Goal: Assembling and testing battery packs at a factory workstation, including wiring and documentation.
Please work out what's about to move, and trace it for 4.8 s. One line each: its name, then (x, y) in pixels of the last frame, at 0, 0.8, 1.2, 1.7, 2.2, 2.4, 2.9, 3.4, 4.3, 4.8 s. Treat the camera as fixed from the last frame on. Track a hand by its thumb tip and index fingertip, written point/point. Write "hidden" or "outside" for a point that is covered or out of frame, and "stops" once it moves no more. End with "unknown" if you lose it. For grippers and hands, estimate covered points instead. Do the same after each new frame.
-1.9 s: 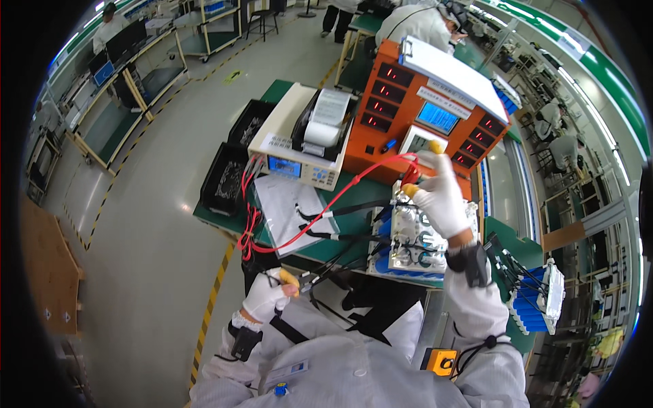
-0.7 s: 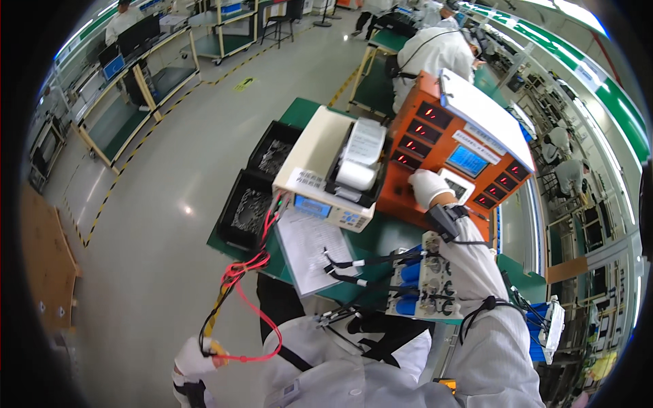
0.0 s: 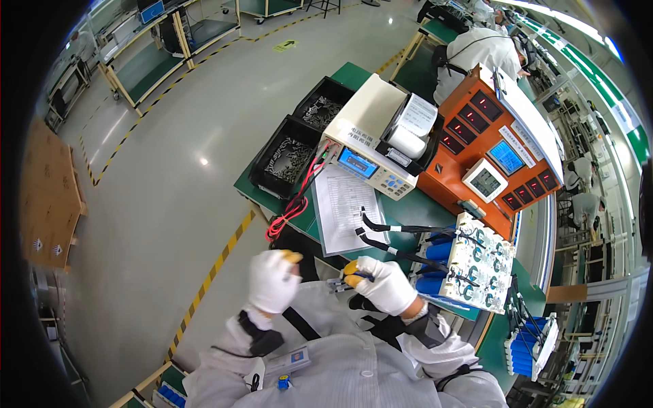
small blue stamp: hidden (355, 234) (361, 232) (361, 231) (355, 229) (357, 234) (488, 191) (454, 171) stops
pen: (502, 211) (502, 211) (502, 211) (502, 211) (502, 211) (502, 211) (502, 211) (502, 211) (603, 168) (560, 126)
left hand: (292, 269)/(294, 257) (323, 266)/(326, 254) (325, 268)/(327, 256) (327, 265)/(329, 254) (326, 265)/(329, 254) (324, 265)/(328, 254) (324, 263)/(327, 253) (317, 265)/(322, 253) (318, 257)/(323, 246) (317, 257)/(323, 244)
right hand: (351, 278)/(350, 268) (346, 234)/(353, 229) (348, 230)/(354, 226) (350, 230)/(355, 226) (346, 228)/(351, 226) (347, 232)/(354, 229) (492, 196)/(491, 183) (508, 187)/(507, 184) (587, 158)/(582, 148) (540, 123)/(536, 126)

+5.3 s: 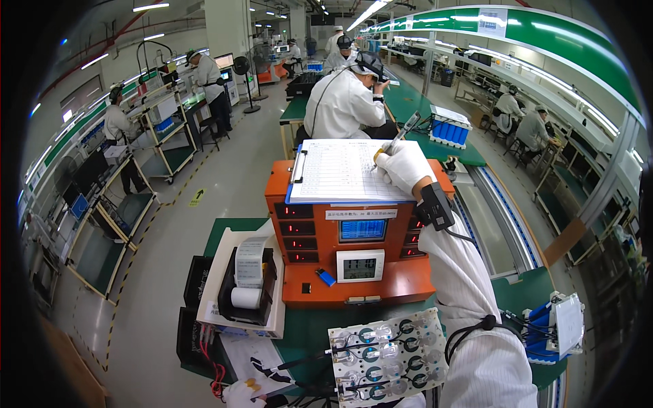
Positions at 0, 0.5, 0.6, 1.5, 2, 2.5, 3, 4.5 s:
pen: (398, 138) (394, 139) (397, 138) (397, 273) (407, 274) stops
paper form in plastic sleeve: (255, 363) (255, 363) (255, 363) (257, 358) (236, 388) (354, 370) (412, 350) (419, 329)
left hand: (259, 397)/(258, 388) (258, 397)/(257, 387) (258, 397)/(257, 387) (272, 399)/(261, 381) (206, 398)/(206, 391) outside outside outside
right hand: (378, 156)/(376, 162) (377, 158)/(376, 163) (379, 156)/(378, 161) (407, 266)/(408, 259) (418, 407)/(418, 398) outside (447, 383)/(440, 371) (462, 361)/(458, 353)

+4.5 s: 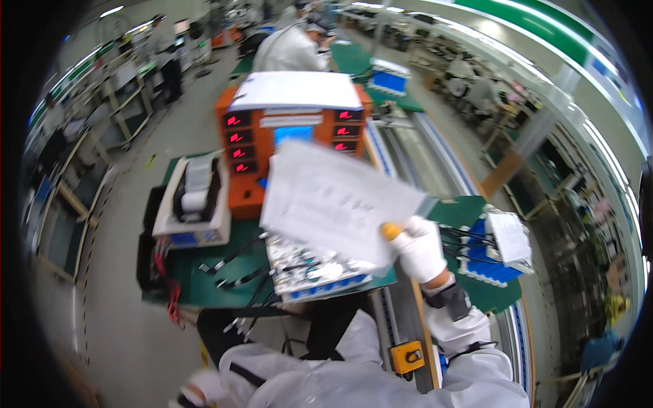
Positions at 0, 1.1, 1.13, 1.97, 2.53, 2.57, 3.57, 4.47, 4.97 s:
paper form in plastic sleeve: (339, 204) (318, 239) (318, 240) (320, 257) (296, 274) (286, 276) hidden hidden hidden
blue and white battery pack with cables: (321, 271) (321, 274) (321, 275) (325, 266) (293, 284) (281, 287) hidden hidden hidden
left hand: (226, 384)/(224, 383) (256, 306)/(254, 291) (256, 306)/(254, 292) (245, 252)/(274, 262) (219, 268)/(229, 277) (209, 273)/(219, 282) unknown
right hand: (383, 230)/(380, 227) (364, 232)/(376, 214) (363, 233)/(376, 215) (366, 233)/(367, 247) (342, 247)/(341, 253) (334, 248)/(333, 252) (80, 364)/(84, 367) unknown

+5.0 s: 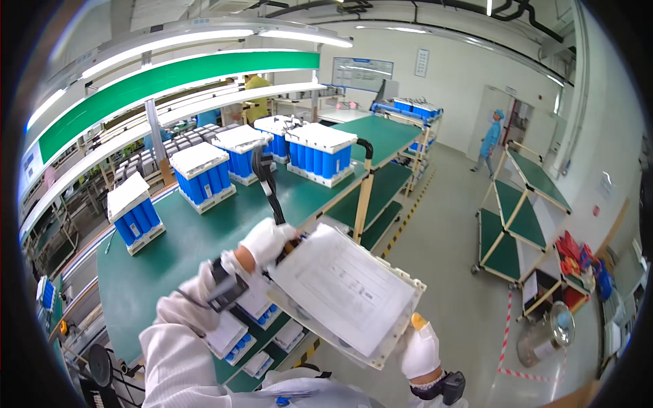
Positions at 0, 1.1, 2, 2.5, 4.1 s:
paper form in plastic sleeve: (344, 289) (290, 151) (290, 151) (290, 151) hidden
blue and white battery pack with cables: (349, 309) (296, 173) (296, 173) (296, 173) hidden
left hand: (296, 235)/(295, 240) (223, 128)/(221, 131) (372, 383)/(361, 384) outside unknown
right hand: (414, 319)/(395, 313) (348, 197)/(340, 204) (374, 301)/(372, 305) (419, 374)/(423, 374) (168, 407)/(169, 405)

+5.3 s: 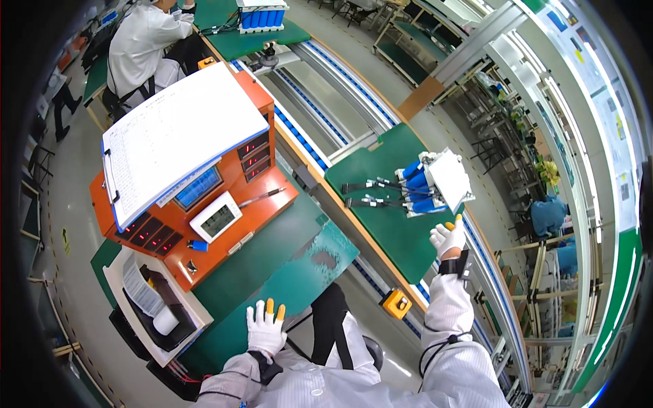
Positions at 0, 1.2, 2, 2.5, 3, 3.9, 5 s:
paper form in plastic sleeve: (450, 178) (235, 359) (208, 349) stops
blue and white battery pack with cables: (431, 185) (431, 185) (424, 181) (434, 197) (417, 233) (313, 302) (294, 301)
left hand: (285, 332)/(281, 307) (257, 358)/(235, 349) (393, 227)/(392, 182) (414, 202)/(404, 209) (409, 243)/(400, 236) (307, 337)/(284, 328) (315, 330)/(308, 323)
right hand: (460, 219)/(447, 224) (291, 320)/(291, 311) (439, 155)/(442, 148) (445, 169)/(450, 173) (436, 213)/(435, 218) (333, 270)/(337, 269) (385, 303)/(380, 293)

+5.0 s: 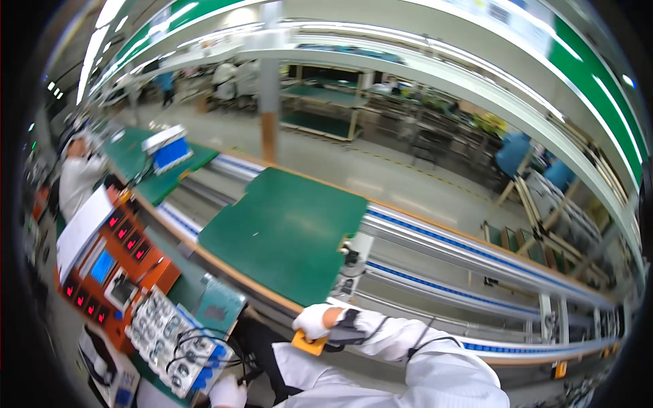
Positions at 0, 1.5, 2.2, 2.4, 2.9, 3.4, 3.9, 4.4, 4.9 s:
left hand: (241, 384)/(232, 377) (140, 291)/(125, 283) (139, 300)/(132, 294) (143, 305)/(138, 299) (142, 306)/(138, 299) (143, 304)/(139, 299) (139, 289)/(136, 283) (141, 298)/(139, 293) (140, 300)/(140, 296)
right hand: (312, 339)/(303, 330) (142, 283)/(143, 277) (148, 285)/(148, 275) (152, 296)/(147, 290) (156, 299)/(149, 294) (151, 281)/(154, 279) (142, 283)/(138, 280) (150, 285)/(149, 289) (152, 287)/(151, 291)

